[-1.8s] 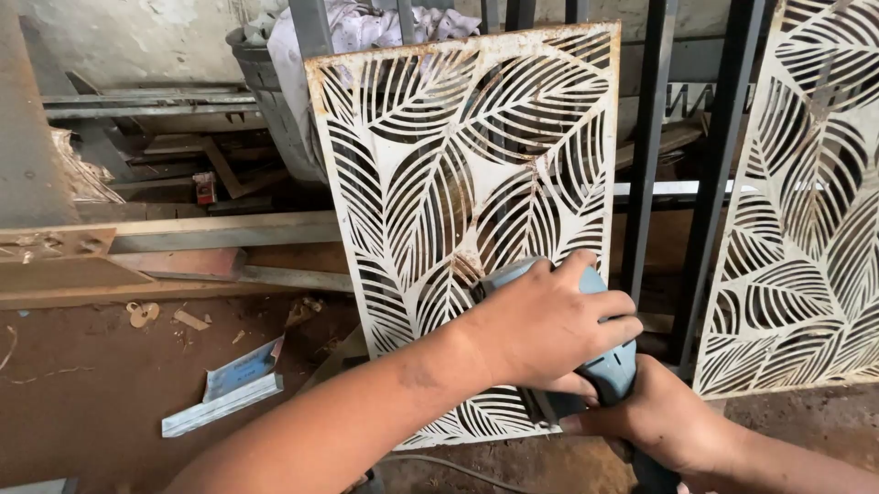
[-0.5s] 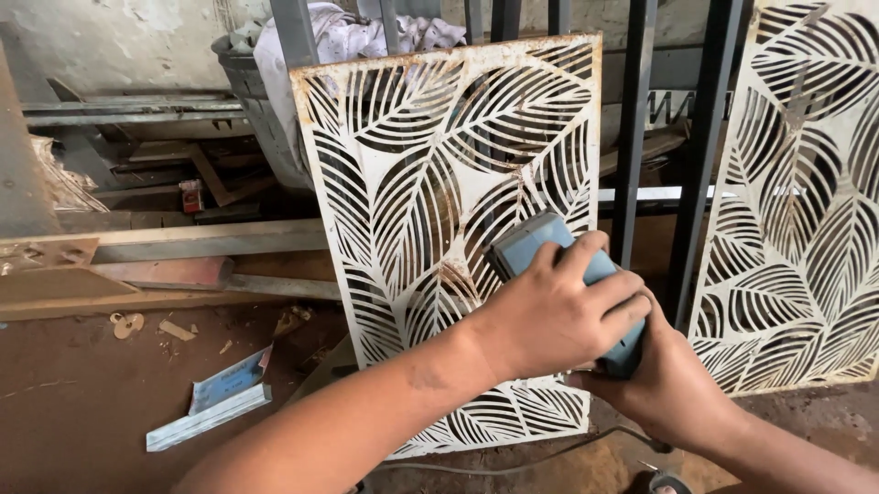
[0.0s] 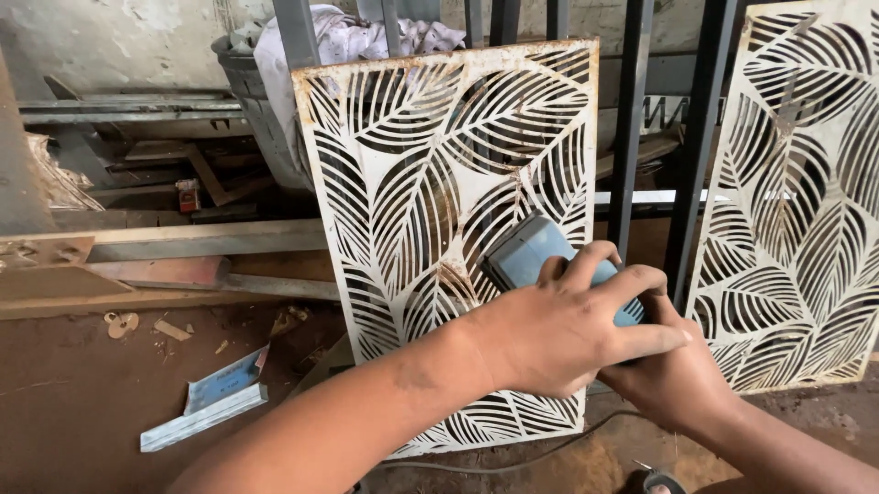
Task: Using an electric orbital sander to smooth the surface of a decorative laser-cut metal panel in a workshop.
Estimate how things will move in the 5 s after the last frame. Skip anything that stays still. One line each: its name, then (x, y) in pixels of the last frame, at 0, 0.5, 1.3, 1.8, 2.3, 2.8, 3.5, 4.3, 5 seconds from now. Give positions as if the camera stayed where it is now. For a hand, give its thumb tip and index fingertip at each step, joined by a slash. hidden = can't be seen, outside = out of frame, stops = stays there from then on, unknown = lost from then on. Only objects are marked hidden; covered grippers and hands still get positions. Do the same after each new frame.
blue-gray electric orbital sander: (566, 281) (548, 219) (485, 120) (464, 133) (481, 108) (457, 120) (444, 107) (427, 79) (403, 71)
left hand: (590, 347)/(677, 338) (666, 423)/(659, 298) (563, 192)/(546, 172) (534, 230)/(520, 221) (531, 191)/(522, 210) (515, 205)/(517, 210) (510, 194)/(500, 205) (484, 159)/(478, 180) (463, 157)/(457, 175)
right hand: (584, 357)/(642, 292) (577, 258)/(619, 204) (464, 147)/(522, 106) (445, 124)/(465, 58) (465, 93)/(482, 39) (437, 121)/(452, 63) (429, 106)/(435, 48) (417, 62)/(425, 0) (384, 54)/outside

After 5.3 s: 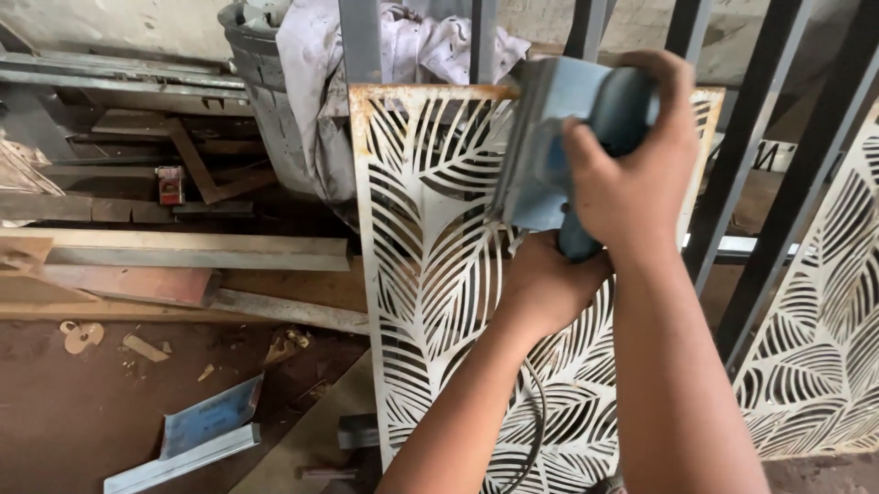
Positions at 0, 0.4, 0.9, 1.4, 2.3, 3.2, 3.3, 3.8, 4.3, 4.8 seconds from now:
blue-gray electric orbital sander: (574, 148) (529, 148) (593, 153) (553, 156) (497, 151) (464, 152) (483, 153) (616, 166) (498, 154) (460, 148)
left hand: (613, 257)/(590, 280) (586, 253)/(573, 274) (628, 264)/(594, 286) (602, 265)/(589, 286) (564, 253)/(557, 278) (531, 257)/(522, 280) (549, 260)/(542, 286) (647, 274)/(621, 294) (552, 261)/(547, 280) (517, 256)/(508, 277)
right hand: (579, 126)/(625, 66) (519, 126)/(549, 63) (600, 126)/(652, 76) (544, 144)/(577, 77) (476, 129)/(502, 59) (440, 132)/(462, 61) (467, 139)/(494, 63) (627, 139)/(675, 96) (474, 132)/(503, 64) (443, 132)/(471, 55)

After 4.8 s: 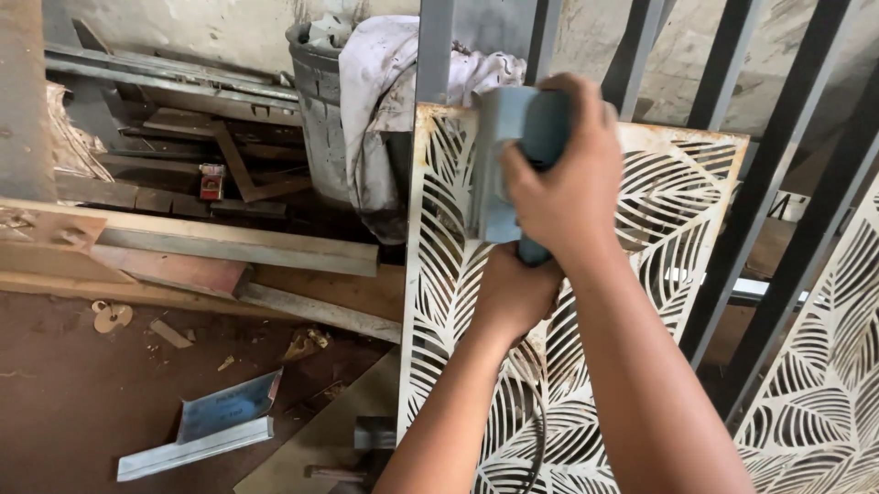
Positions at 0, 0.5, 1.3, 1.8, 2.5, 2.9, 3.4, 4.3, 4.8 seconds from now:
blue-gray electric orbital sander: (522, 165) (476, 174) (464, 161) (455, 181) (477, 180) (445, 218) (490, 186) (439, 216) (490, 171)
left hand: (560, 266)/(551, 284) (546, 270)/(539, 294) (524, 249)/(523, 266) (535, 244)/(537, 264) (558, 270)/(552, 287) (581, 294)/(581, 309) (575, 272)/(577, 281) (580, 286)/(579, 304) (570, 253)/(570, 269)
right hand: (511, 149)/(545, 86) (458, 159)/(479, 97) (451, 147)/(473, 76) (436, 177)/(447, 111) (459, 171)/(474, 106) (442, 265)/(427, 193) (477, 195)/(481, 125) (437, 258)/(420, 188) (473, 165)/(483, 92)

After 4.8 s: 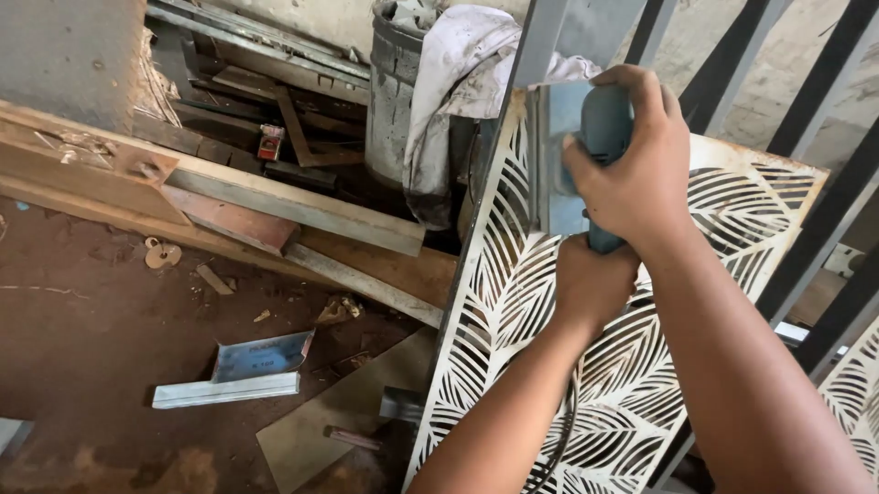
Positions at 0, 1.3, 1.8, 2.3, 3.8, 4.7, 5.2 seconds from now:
blue-gray electric orbital sander: (580, 158) (528, 202) (541, 190) (565, 172) (513, 211) (562, 149) (555, 139)
left hand: (636, 252)/(633, 267) (650, 264)/(646, 279) (645, 262)/(640, 275) (639, 257)/(640, 274) (655, 254)/(637, 275) (643, 235)/(632, 254) (624, 233)/(608, 246)
right hand: (573, 146)/(603, 76) (524, 236)/(523, 176) (535, 214)/(536, 154) (555, 180)/(572, 109) (516, 244)/(510, 197) (563, 129)/(585, 76) (547, 111)/(574, 63)

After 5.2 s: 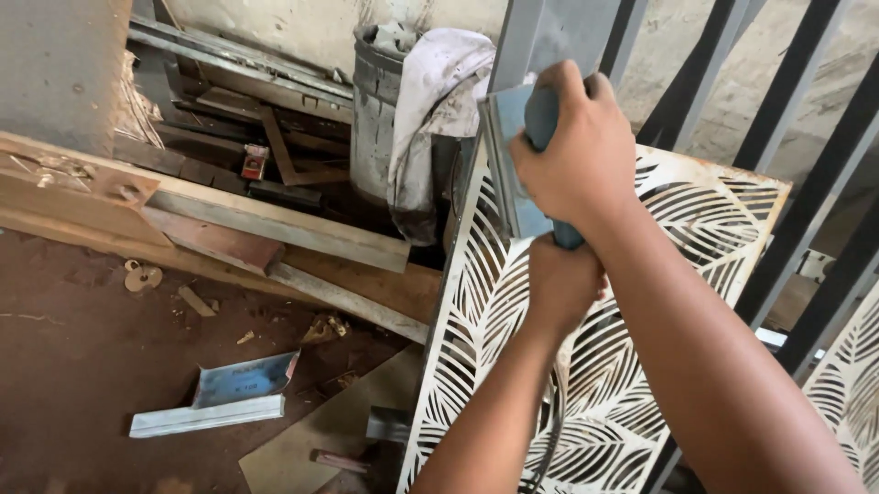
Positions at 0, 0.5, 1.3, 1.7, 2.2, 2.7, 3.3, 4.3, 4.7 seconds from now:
blue-gray electric orbital sander: (529, 159) (558, 162) (537, 167) (519, 159) (549, 164) (511, 158) (643, 214) (579, 187) (592, 186)
left hand: (599, 249)/(584, 262) (610, 252)/(595, 266) (593, 248)/(557, 272) (569, 240)/(530, 265) (595, 247)/(573, 268) (561, 236)/(520, 259) (685, 303)/(657, 316) (632, 274)/(610, 291) (642, 269)/(627, 293)
right hand: (521, 133)/(544, 87) (555, 131)/(586, 93) (529, 111)/(552, 92) (502, 97)/(527, 79) (539, 104)/(566, 90) (490, 98)/(516, 79) (649, 159)/(678, 146) (563, 148)/(578, 120) (570, 141)/(591, 113)

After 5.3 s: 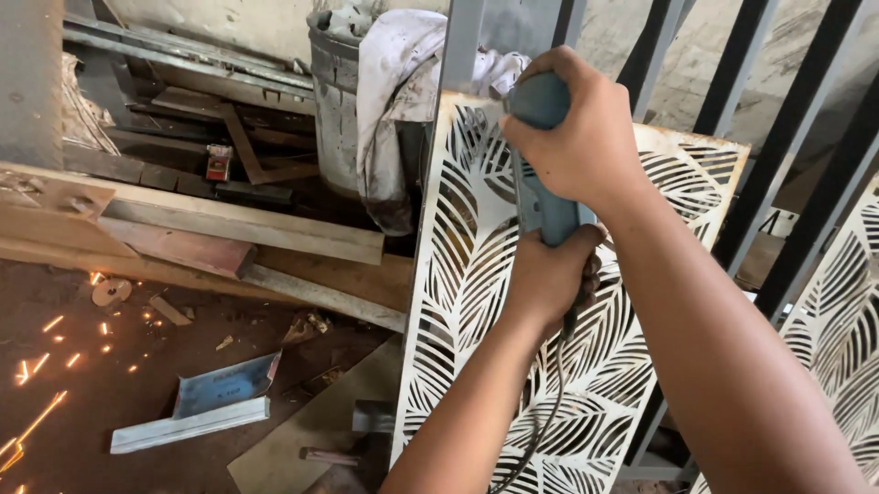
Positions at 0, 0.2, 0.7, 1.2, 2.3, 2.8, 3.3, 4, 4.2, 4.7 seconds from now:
blue-gray electric orbital sander: (544, 165) (529, 176) (534, 159) (545, 157) (533, 159) (540, 153) (531, 154) (536, 153) (542, 152) (529, 155)
left hand: (596, 233)/(580, 253) (605, 247)/(600, 276) (599, 240)/(565, 258) (602, 237)/(593, 265) (606, 226)/(597, 247) (609, 228)/(601, 244) (608, 222)/(599, 245) (608, 227)/(602, 246) (609, 227)/(598, 245) (602, 229)/(591, 250)
right hand: (506, 118)/(521, 82) (510, 145)/(517, 113) (515, 120)/(530, 88) (529, 119)/(543, 88) (505, 117)/(524, 75) (520, 106)/(537, 71) (509, 111)/(525, 72) (514, 111)/(533, 75) (513, 107)/(540, 73) (511, 112)/(528, 77)

